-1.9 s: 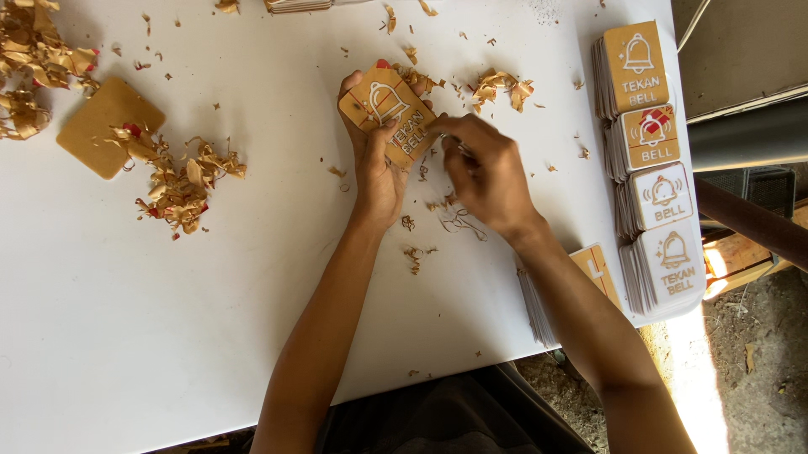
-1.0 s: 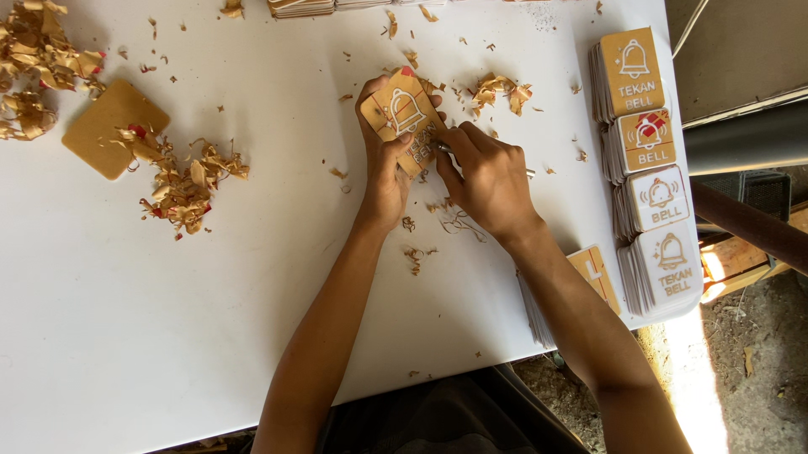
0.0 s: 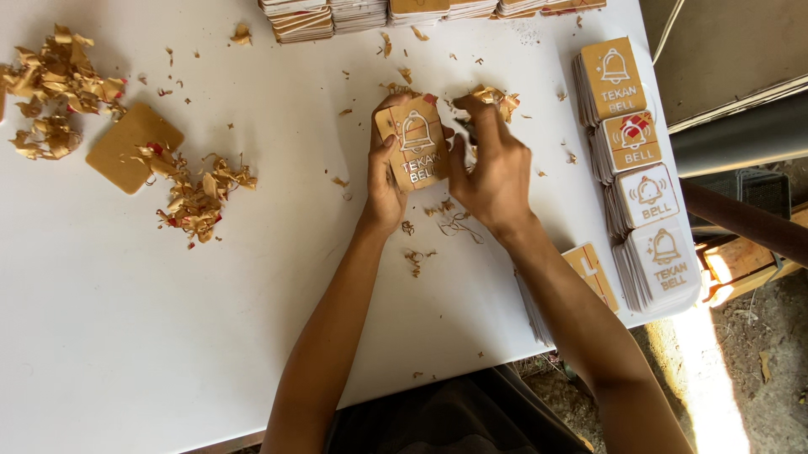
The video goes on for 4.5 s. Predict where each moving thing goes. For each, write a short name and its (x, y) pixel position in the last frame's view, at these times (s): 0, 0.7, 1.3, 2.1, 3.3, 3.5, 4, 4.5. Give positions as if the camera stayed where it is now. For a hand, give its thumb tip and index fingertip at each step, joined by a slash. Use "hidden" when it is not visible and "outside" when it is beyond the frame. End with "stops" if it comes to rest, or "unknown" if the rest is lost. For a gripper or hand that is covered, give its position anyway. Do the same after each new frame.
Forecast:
tan TEKAN BELL sign with white bell outline: (414, 143) (428, 163) (519, 204) (720, 313) (671, 90) (639, 76) (620, 75) (621, 83)
small metal nail clipper: (465, 129) hidden hidden hidden hidden hidden (642, 24) (618, 20)
left hand: (395, 131)/(379, 88) (396, 127)/(399, 105) (475, 193)/(462, 149) (508, 334)/(491, 356) (554, 323)/(564, 301) (554, 326)/(561, 303) (543, 322)/(554, 302) (541, 311)/(554, 292)
right hand: (460, 139)/(459, 101) (458, 195)/(467, 189) (502, 240)/(550, 200) (663, 327)/(732, 279) (632, 108)/(687, 81) (609, 90)/(653, 68) (592, 73)/(639, 48) (593, 39)/(613, 34)

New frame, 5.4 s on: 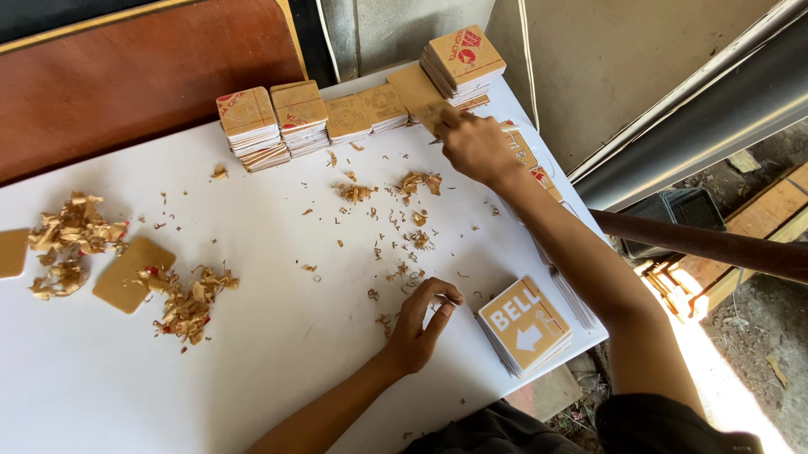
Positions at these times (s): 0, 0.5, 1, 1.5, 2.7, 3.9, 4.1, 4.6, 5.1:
paper-covered sign with red corner mark: (420, 96) (421, 278) (365, 243) (354, 251) stops
left hand: (447, 305)/(460, 300) (420, 290)/(455, 272) (333, 243)/(351, 212) (305, 240)/(338, 213) (316, 245)/(344, 226) (313, 246)/(344, 227) stops
right hand: (449, 139)/(440, 130) (459, 241)/(413, 215) (402, 257)/(383, 250) (372, 253)/(358, 248) (370, 256)/(360, 252) (368, 261)/(357, 260) (367, 261)/(356, 260) (365, 261)/(350, 251) (370, 262)/(358, 262)

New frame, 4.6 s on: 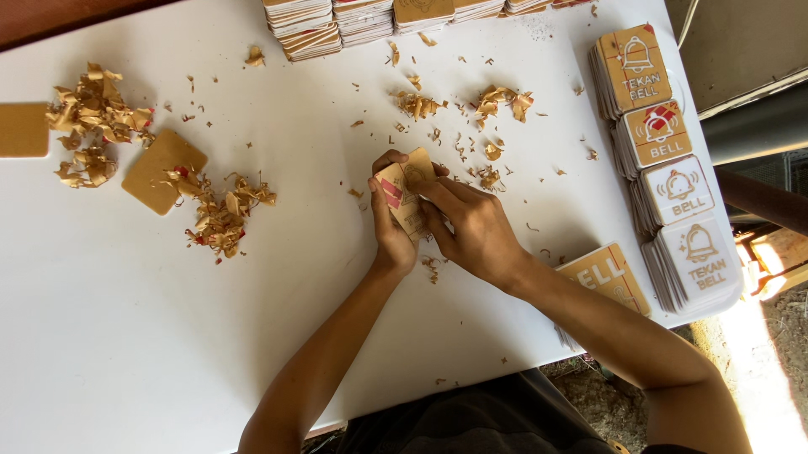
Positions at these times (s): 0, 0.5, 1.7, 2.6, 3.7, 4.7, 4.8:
paper-covered sign with red corner mark: (408, 193) (408, 192) (410, 193) (426, 198) (434, 204) (440, 208) (440, 208)
small metal nail clipper: hidden hidden (454, 199) (477, 176) (473, 159) (472, 166) (472, 165)
left hand: (365, 181)/(404, 159) (362, 182)/(401, 158) (365, 183)/(400, 154) (410, 184)/(410, 156) (426, 194)/(431, 163) (438, 199)/(444, 164) (440, 199)/(445, 166)
right hand: (425, 205)/(410, 191) (430, 206)/(416, 205) (442, 192)/(428, 175) (450, 180)/(457, 161) (443, 190)/(457, 138) (452, 186)/(450, 145) (455, 186)/(451, 144)

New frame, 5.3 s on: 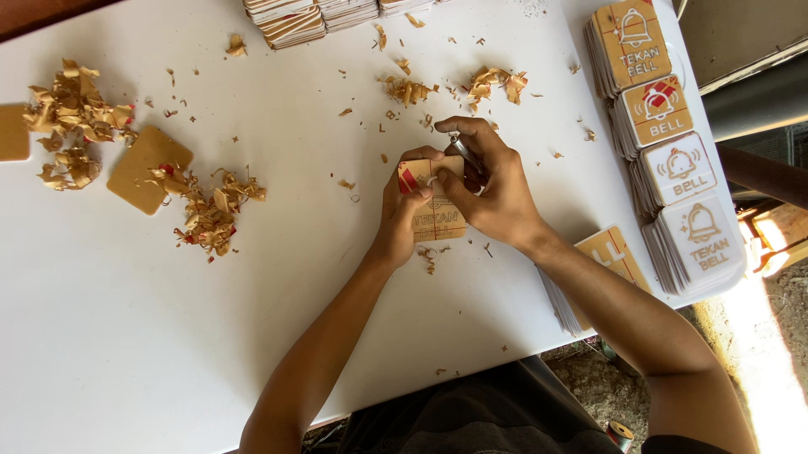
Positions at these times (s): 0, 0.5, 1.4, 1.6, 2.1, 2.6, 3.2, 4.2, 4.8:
paper-covered sign with red corner mark: (434, 198) (435, 197) (433, 198) (433, 198) (432, 198) (374, 218) (192, 191) (176, 200) (176, 200)
small metal nail clipper: (463, 153) (465, 152) (464, 153) (464, 154) (463, 156) (487, 141) (441, 184) outside outside
clump of brown paper peelings: (211, 212) (211, 212) (211, 212) (211, 212) (211, 212) (211, 212) (89, 198) (31, 228) (31, 228)
left hand: (431, 190)/(438, 155) (432, 184)/(439, 154) (430, 189)/(437, 151) (429, 190)/(437, 154) (431, 193)/(436, 153) (345, 212)/(403, 175) (217, 211)/(208, 162) (349, 188)/(352, 159) (337, 186)/(342, 162)
right hand: (444, 178)/(439, 131) (443, 177)/(441, 131) (448, 177)/(441, 133) (440, 177)/(438, 134) (436, 180)/(430, 134) (460, 165)/(467, 106) (459, 191)/(435, 183) outside outside

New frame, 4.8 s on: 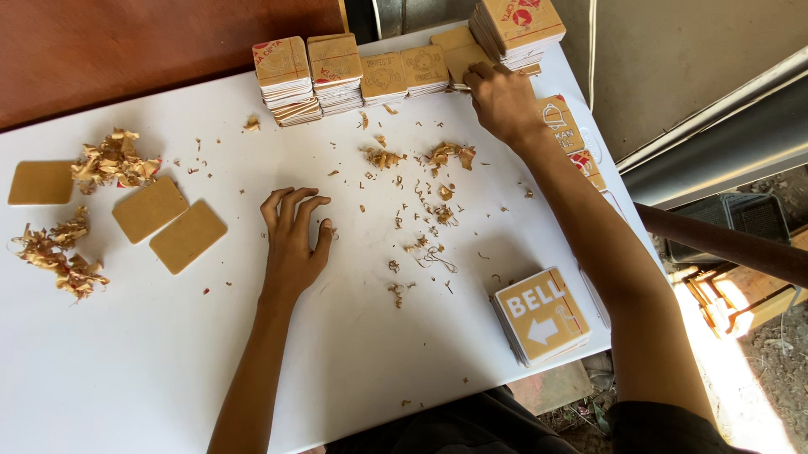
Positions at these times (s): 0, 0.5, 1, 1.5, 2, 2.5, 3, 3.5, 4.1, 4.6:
paper-covered sign with large red logo: (461, 53) (462, 53) (461, 58) (394, 229) (368, 214) (363, 203) (359, 205) stops
small metal nail clipper: (461, 87) (454, 86) (468, 75) (405, 180) (393, 191) hidden hidden hidden hidden hidden
left hand: (323, 221)/(327, 202) (323, 229)/(329, 211) (326, 232)/(327, 213) (389, 233)/(412, 202) (353, 201)/(381, 181) (367, 197)/(351, 172) (318, 194)/(354, 171) (316, 194)/(354, 174) (317, 196)/(354, 178) (313, 194)/(348, 175)
right hand: (480, 87)/(474, 84) (484, 87)/(485, 97) (480, 59)/(475, 61) (393, 196)/(379, 191) (387, 202)/(368, 174) (384, 199)/(370, 192) (379, 208)/(357, 202) (380, 213)/(363, 209) (375, 213)/(356, 206) (399, 191)/(377, 175)

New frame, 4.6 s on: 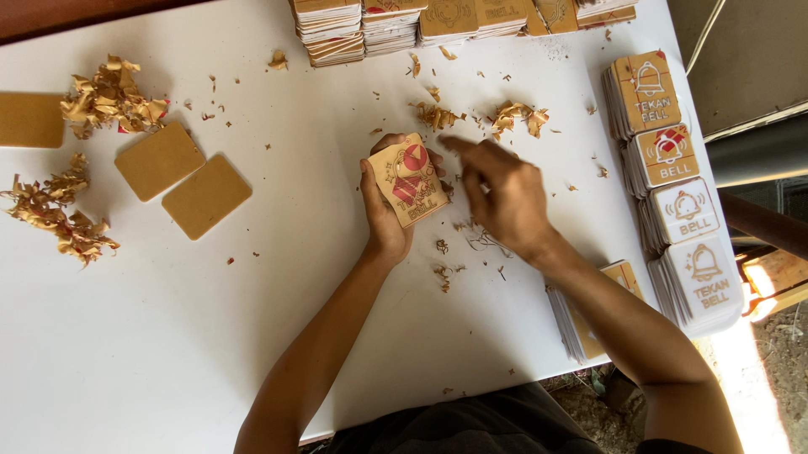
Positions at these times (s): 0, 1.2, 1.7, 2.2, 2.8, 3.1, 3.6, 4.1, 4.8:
small metal nail clipper: hidden (456, 159) hidden hidden hidden hidden (447, 188) stops
left hand: (357, 159)/(400, 137) (363, 161)/(396, 133) (357, 161)/(394, 131) (353, 159)/(391, 134) (351, 161)/(388, 136) (351, 162)/(392, 134) (347, 161)/(385, 133) (375, 170)/(413, 139) (377, 171)/(419, 149)
right hand: (468, 165)/(444, 144) (451, 177)/(439, 143) (435, 201)/(413, 192) (428, 204)/(409, 196) (422, 204)/(405, 193) (426, 202)/(403, 186) (444, 192)/(417, 171) (430, 193)/(435, 169) (447, 187)/(449, 179)

